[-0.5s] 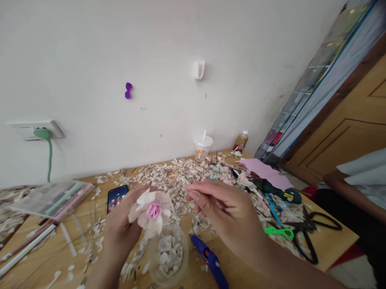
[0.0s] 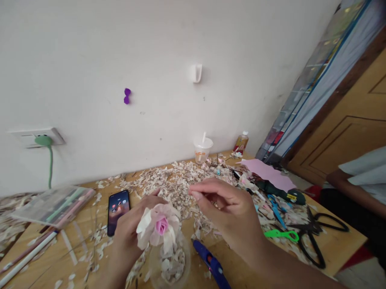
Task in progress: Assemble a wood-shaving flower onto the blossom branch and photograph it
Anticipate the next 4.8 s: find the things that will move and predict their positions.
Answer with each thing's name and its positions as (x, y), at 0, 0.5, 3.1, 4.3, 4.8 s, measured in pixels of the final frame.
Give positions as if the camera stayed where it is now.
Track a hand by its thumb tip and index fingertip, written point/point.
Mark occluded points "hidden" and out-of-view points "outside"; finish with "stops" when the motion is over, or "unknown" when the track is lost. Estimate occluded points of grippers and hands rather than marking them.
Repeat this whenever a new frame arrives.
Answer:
wood-shaving flower with pink centre: (160, 226) (155, 230) (174, 240) (197, 254) (195, 250)
left hand: (160, 218)/(168, 216) (168, 207)/(169, 198) (182, 230)/(186, 213) (193, 240)/(202, 221) (192, 238)/(200, 221)
right hand: (194, 194)/(187, 191) (184, 211)/(180, 218) (227, 245)/(223, 249) (218, 236)/(211, 242) (216, 236)/(208, 237)

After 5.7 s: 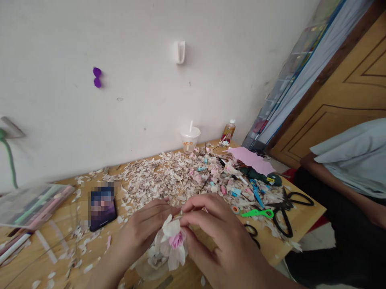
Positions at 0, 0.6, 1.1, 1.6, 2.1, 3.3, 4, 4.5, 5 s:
wood-shaving flower with pink centre: (173, 242) (173, 245) (170, 247) (172, 248) (172, 248) (174, 231) (172, 222) (167, 208) (163, 197)
left hand: (173, 228)/(186, 211) (171, 229)/(184, 214) (168, 228)/(180, 215) (169, 229)/(181, 213) (168, 229)/(178, 223) (168, 223)/(178, 216) (161, 215)/(168, 231) (164, 288)/(184, 237) (151, 204)/(155, 198)
right hand: (190, 225)/(180, 228) (191, 228)/(181, 230) (196, 238)/(184, 238) (191, 231)/(183, 237) (189, 231)/(179, 235) (191, 215)/(184, 221) (215, 222)/(201, 217) unknown

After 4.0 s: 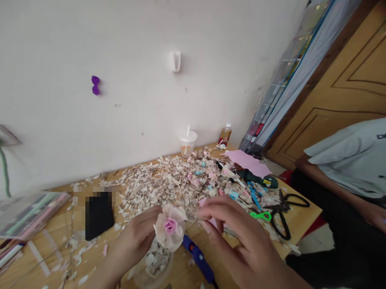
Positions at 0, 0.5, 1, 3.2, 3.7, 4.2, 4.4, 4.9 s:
wood-shaving flower with pink centre: (170, 227) (165, 213) (161, 202) hidden hidden hidden hidden hidden
blossom branch: (209, 173) (209, 173) (209, 173) (199, 147) (184, 143) (181, 149) (185, 147) (181, 153)
left hand: (159, 220)/(166, 237) outside/(181, 242) (149, 210)/(153, 203) (156, 180)/(156, 175) (205, 178)/(208, 179) (192, 186)/(190, 176) (158, 185)/(161, 172) (184, 206)/(179, 187)

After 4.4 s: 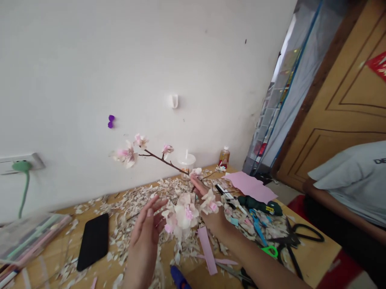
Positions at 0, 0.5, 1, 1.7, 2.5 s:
blossom branch: (181, 172) (177, 177) (169, 185) (169, 189) (174, 194)
left hand: (152, 210)/(157, 196) (173, 232)/(171, 212) (154, 212)/(171, 207) (165, 211)/(167, 219) (164, 211)/(164, 219)
right hand: (195, 197)/(188, 182) (190, 200)/(182, 185) (175, 204)/(172, 191) (170, 204)/(169, 196) (171, 205)/(169, 197)

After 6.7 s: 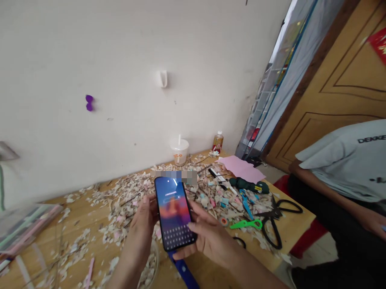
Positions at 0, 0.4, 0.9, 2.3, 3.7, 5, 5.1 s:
blossom branch: (151, 197) (151, 197) (151, 197) (175, 189) (169, 191) stops
black smartphone: (175, 213) (186, 204) (202, 199) (204, 210) (198, 252) (204, 244) (205, 243)
left hand: (151, 196)/(165, 194) (154, 203)/(154, 197) (168, 192)/(169, 196) (159, 203)/(160, 200) (138, 212)/(137, 203) (136, 205)/(131, 210) (137, 207)/(131, 210)
right hand: (189, 226)/(179, 201) (195, 216)/(189, 193) (214, 222)/(205, 189) (220, 206)/(207, 197) (213, 235)/(202, 229) (220, 228)/(208, 220) (222, 227)/(209, 218)

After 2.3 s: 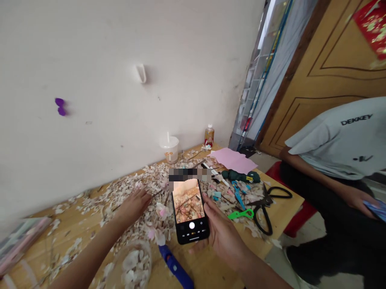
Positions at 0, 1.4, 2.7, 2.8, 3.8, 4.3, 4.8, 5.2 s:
blossom branch: (164, 189) (159, 191) (153, 191) (154, 191) (164, 180) (165, 171) stops
black smartphone: (189, 210) (186, 252) (190, 244) (191, 243) (199, 252) (201, 254) (200, 250) (200, 246)
left hand: (150, 205)/(151, 201) (130, 216)/(129, 206) (125, 210)/(120, 215) (126, 212)/(120, 215) (139, 198)/(134, 208) (138, 186)/(134, 180) (138, 187)/(135, 182) (138, 188)/(135, 183)
right hand: (204, 205)/(194, 196) (199, 233)/(191, 227) (204, 227)/(195, 218) (206, 226)/(196, 216) (220, 240)/(204, 222) (222, 250)/(206, 222) (207, 288)/(202, 219) (206, 288)/(206, 217)

